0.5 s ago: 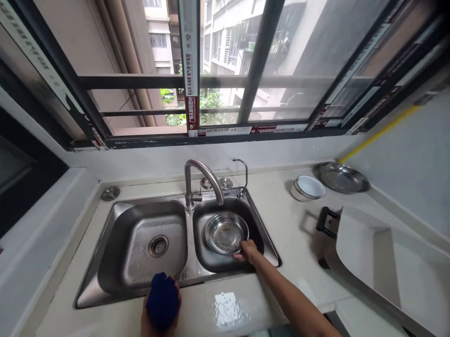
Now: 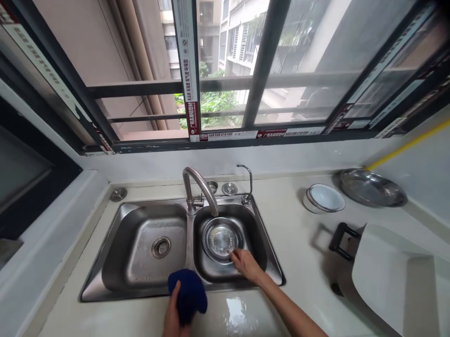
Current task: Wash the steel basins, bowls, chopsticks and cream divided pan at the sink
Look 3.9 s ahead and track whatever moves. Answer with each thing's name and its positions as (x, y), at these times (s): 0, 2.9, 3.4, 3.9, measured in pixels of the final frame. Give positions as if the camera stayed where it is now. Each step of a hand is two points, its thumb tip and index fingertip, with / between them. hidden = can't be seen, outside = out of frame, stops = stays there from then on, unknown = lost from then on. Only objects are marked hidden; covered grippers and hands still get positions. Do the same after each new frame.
blue cloth: (188, 293) (256, 291) (256, 285) (259, 286)
steel faucet handle: (199, 200) (203, 203) (218, 189) (201, 201)
left hand: (182, 285)/(181, 279) (201, 201)/(209, 198) (230, 177)/(227, 174) (196, 195)/(198, 192)
right hand: (227, 253)/(229, 256) (259, 267)/(257, 277) (266, 264)/(258, 270) (270, 267)/(260, 273)

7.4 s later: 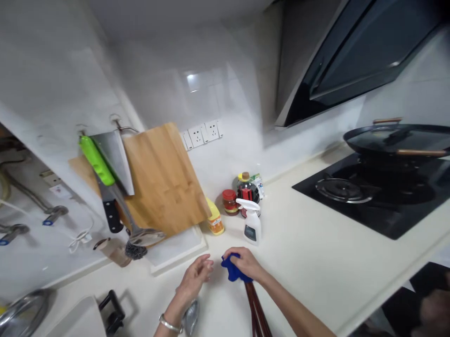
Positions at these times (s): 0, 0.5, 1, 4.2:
blue cloth: (236, 268) (215, 227) (223, 248) (204, 269)
yellow dish soap bottle: (214, 218) (210, 202) (214, 224) (181, 311)
right hand: (228, 257)/(224, 257) (210, 214)/(209, 205) (222, 227)/(224, 230) (208, 253)/(199, 255)

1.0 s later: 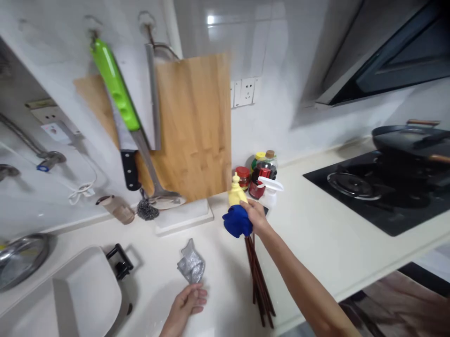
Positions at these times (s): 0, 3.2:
blue cloth: (238, 221) (219, 237)
yellow dish soap bottle: (237, 197) (199, 272)
left hand: (197, 289)/(203, 288) (205, 221)/(208, 223)
right hand: (240, 201)/(240, 203) (224, 223)/(214, 224)

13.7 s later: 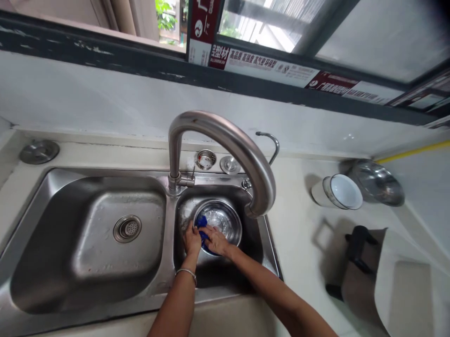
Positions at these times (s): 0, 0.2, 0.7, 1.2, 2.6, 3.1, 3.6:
round steel basin: (219, 225) (219, 227) (217, 229) (216, 215) (223, 256) (219, 236) hidden
blue cloth: (203, 230) (212, 244) (203, 227) (222, 252) (266, 281) (290, 248) (295, 248)
left hand: (194, 227)/(193, 219) (196, 229)/(196, 219) (198, 234)/(198, 216) (200, 225)/(205, 207) (215, 272)/(214, 276) (181, 234)/(194, 231) unknown
right hand: (205, 243)/(197, 231) (222, 251)/(213, 243) (206, 240)/(196, 231) (225, 247)/(215, 240) (261, 244)/(259, 258) (292, 227)/(286, 224) unknown

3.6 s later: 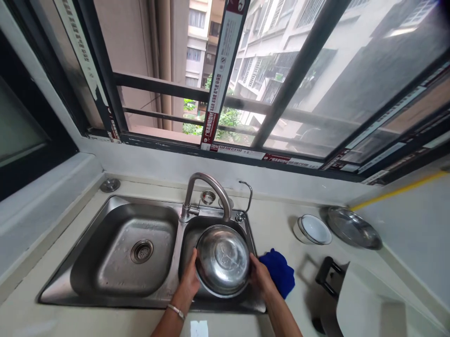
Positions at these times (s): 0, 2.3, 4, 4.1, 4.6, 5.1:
blue cloth: (278, 271) (278, 271) (278, 271) (278, 271) (271, 259) (215, 267)

